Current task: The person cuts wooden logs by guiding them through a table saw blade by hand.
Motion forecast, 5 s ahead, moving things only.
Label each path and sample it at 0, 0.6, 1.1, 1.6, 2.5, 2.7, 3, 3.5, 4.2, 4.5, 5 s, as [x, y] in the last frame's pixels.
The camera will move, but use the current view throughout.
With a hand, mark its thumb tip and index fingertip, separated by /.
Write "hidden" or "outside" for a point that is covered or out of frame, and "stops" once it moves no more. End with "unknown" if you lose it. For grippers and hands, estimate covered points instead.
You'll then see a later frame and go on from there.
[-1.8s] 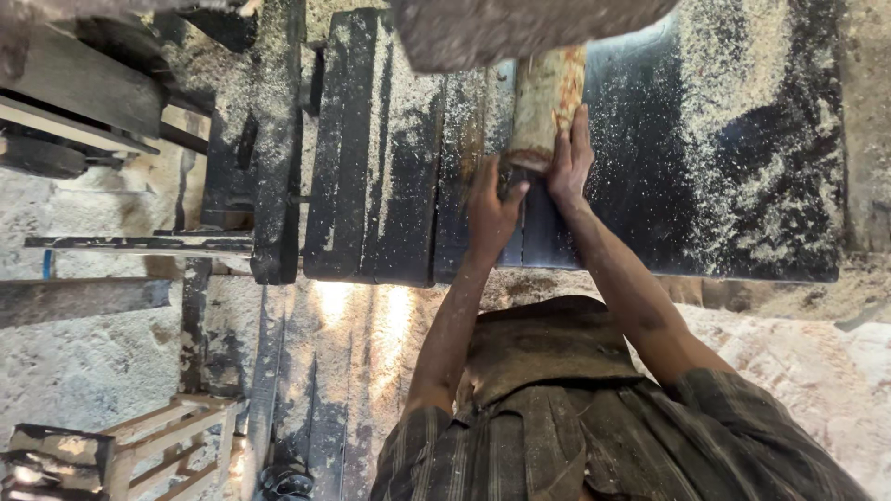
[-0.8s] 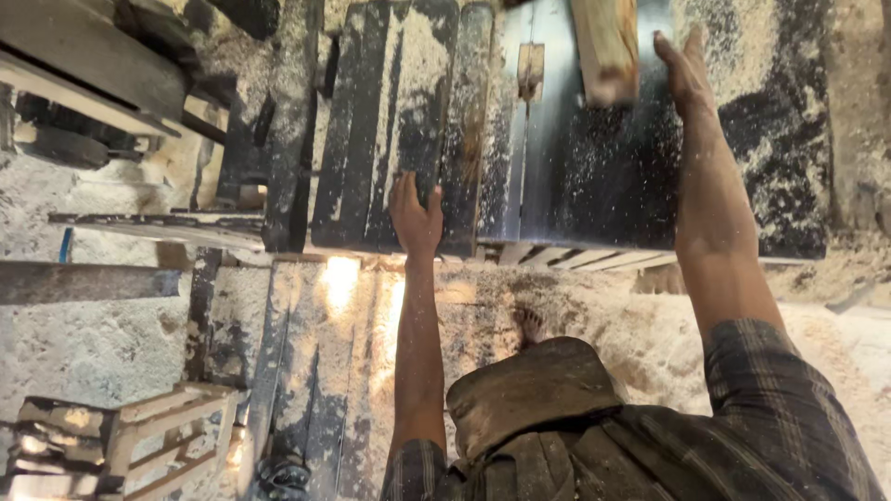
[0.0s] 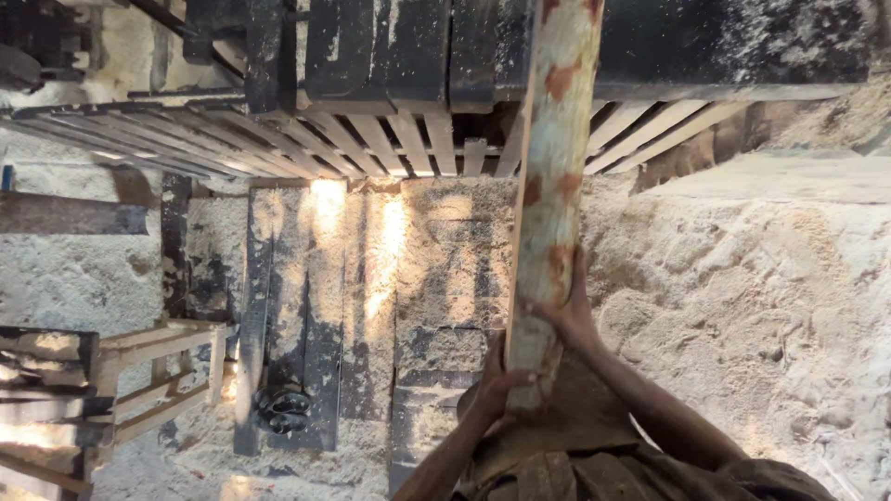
pale debarked log with reddish patches: [554, 181] [525, 134] [530, 83] [530, 28] [524, 5] outside outside outside outside hidden hidden
left hand: [535, 375]/[512, 323] [512, 347]/[494, 283] [518, 307]/[498, 252] [520, 229]/[503, 181] [507, 171]/[491, 148] [508, 151]/[502, 130] [510, 77]/[503, 55] outside outside outside outside
right hand: [529, 302]/[586, 242] [498, 260]/[559, 199] [505, 218]/[563, 165] [508, 131]/[564, 96] [512, 166]/[547, 130] [519, 150]/[543, 113] [519, 88]/[545, 56] outside [563, 82]/[587, 67] [594, 161]/[617, 157] [570, 304]/[586, 315]

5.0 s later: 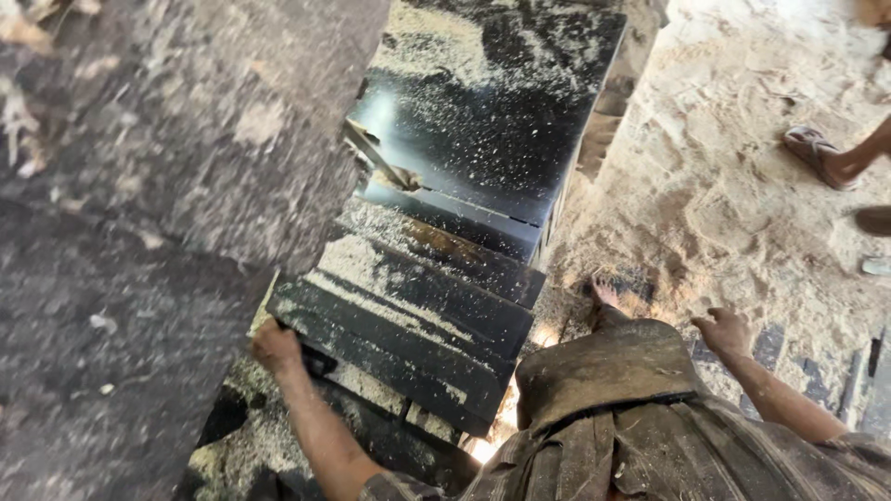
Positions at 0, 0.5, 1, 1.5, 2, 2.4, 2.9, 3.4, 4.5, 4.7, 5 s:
thick log with dark mossy bark: hidden hidden hidden hidden [468, 68] [468, 68] [468, 68] [468, 68] [459, 130] [448, 148] [440, 190]
left hand: [279, 320]/[277, 315] [287, 323]/[284, 316] [390, 409]/[378, 397] [364, 432]/[365, 426] [325, 442]/[308, 433] [389, 414]/[371, 405] [491, 281]/[478, 262] [509, 275]/[493, 253] [545, 244]/[497, 213] [487, 251]/[489, 234] [461, 266]/[485, 247]
right hand: [684, 310]/[705, 298] [677, 323]/[688, 317] [626, 328]/[633, 324] [551, 267]/[554, 252] [416, 218]/[417, 226] [366, 250]/[362, 259] [530, 239]/[520, 236] [556, 33]/[541, 54] [564, 133]/[557, 103] [547, 141]/[525, 118] [545, 183]/[514, 193]

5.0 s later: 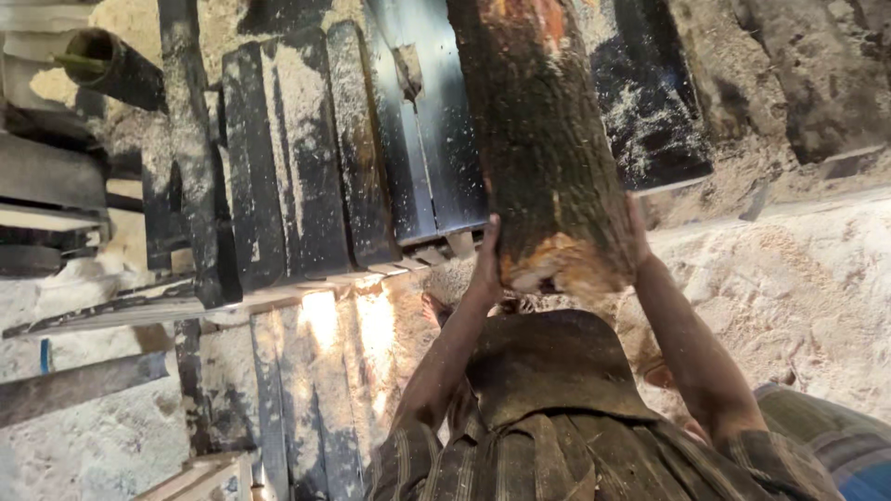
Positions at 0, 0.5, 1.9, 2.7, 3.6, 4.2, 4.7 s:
thick log with dark mossy bark: [540, 132] [514, 113] [507, 375] [494, 341] [470, 271] [464, 221] [453, 160]
left hand: [491, 221]/[524, 221] [499, 246]/[491, 202] [473, 460]/[503, 443] [465, 435]/[495, 425] [451, 385]/[482, 377] [441, 342]/[472, 333] [434, 292]/[464, 282]
right hand: [621, 213]/[590, 194] [606, 181]/[568, 169] outside/[591, 488] outside/[576, 448] [523, 456]/[548, 370] [533, 375]/[557, 315] [525, 306]/[545, 256]

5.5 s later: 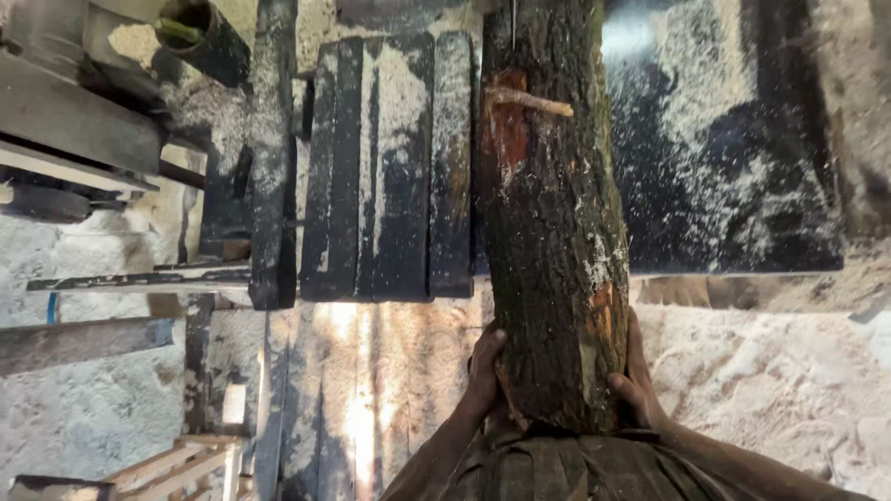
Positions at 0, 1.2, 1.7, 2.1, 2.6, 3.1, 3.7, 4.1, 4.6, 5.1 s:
thick log with dark mossy bark: [553, 195] [551, 169] [563, 88] [552, 31] [538, 17] outside [646, 17] [712, 59] [791, 149] [791, 149]
narrow wood slab with dark bark: hidden hidden hidden hidden hidden hidden hidden hidden [688, 141] [680, 226]
left hand: [498, 329]/[511, 311] [478, 166]/[499, 165] [474, 133]/[487, 137] [455, 130]/[471, 120] [629, 88]/[598, 63] [657, 98]/[652, 80] [584, 368]/[576, 360] [572, 309]/[574, 314] [604, 252]/[627, 262] [658, 332]/[658, 331]
right hand: [611, 374]/[631, 306] [592, 180]/[617, 133] [589, 98]/[618, 68] [596, 40]/[624, 16] outside outside [584, 332]/[601, 301] [606, 95]/[659, 34] [631, 247]/[690, 175] [664, 360]/[731, 330]

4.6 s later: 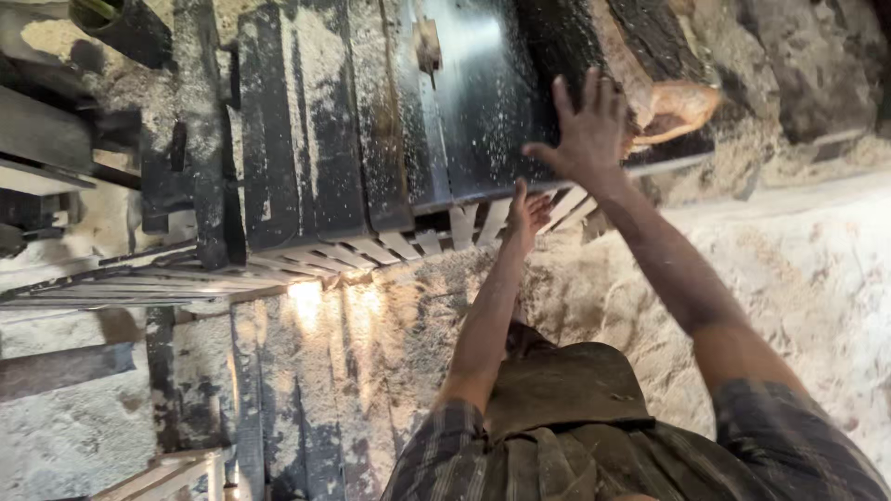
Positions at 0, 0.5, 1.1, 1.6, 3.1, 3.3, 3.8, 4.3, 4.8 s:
narrow wood slab with dark bark: [560, 56] [571, 133] [483, 282] [465, 252] [434, 70] [432, 54] outside [463, 57] [480, 242]
left hand: [521, 182]/[547, 194] [574, 237]/[578, 241] [495, 458]/[478, 435] [487, 432]/[443, 375] [429, 170]/[408, 136] [425, 132]/[402, 100] [429, 128]/[400, 101] [442, 230]/[416, 211] [487, 400]/[458, 355]
right hand: [528, 151]/[564, 80] [578, 252]/[625, 210] [527, 480]/[544, 410] [510, 428]/[523, 354] [462, 163]/[475, 100] [455, 125]/[470, 65] [465, 56]/[503, 22] [463, 75]/[515, 38] [456, 345]/[500, 280]

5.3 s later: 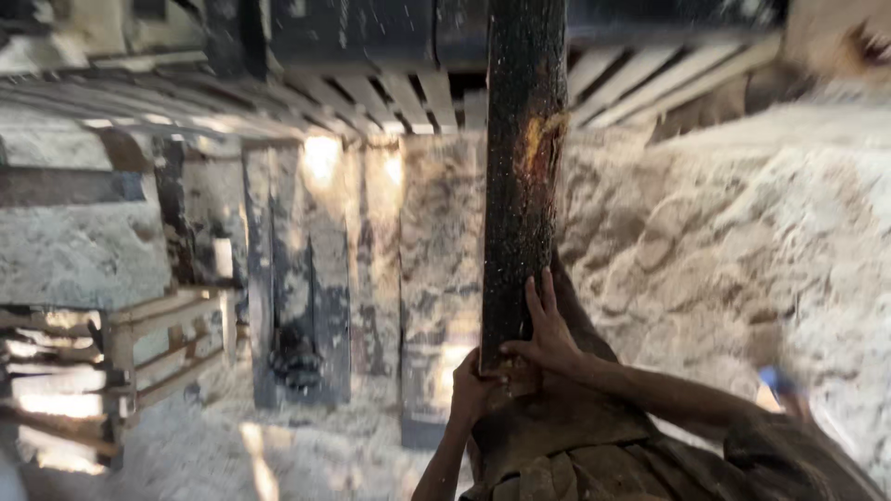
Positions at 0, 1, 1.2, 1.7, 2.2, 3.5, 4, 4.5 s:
thick log with dark mossy bark: [846, 35] [846, 35] [846, 35] [846, 35] [846, 35] outside [620, 53] [641, 79]
narrow wood slab with dark bark: [523, 181] outside outside outside outside hidden hidden hidden
left hand: [505, 380]/[492, 349] [501, 104]/[494, 66] [504, 51]/[492, 15] [513, 16]/outside [620, 92]/[598, 50] [728, 83]/[670, 53] [540, 185]/[563, 177] [587, 166]/[597, 176]
right hand: [501, 349]/[532, 274] [524, 119]/[528, 35] [527, 66]/outside [540, 58]/outside [783, 179]/[770, 178] [793, 90]/[727, 90] [699, 169]/[716, 144] [727, 149]/[681, 148]

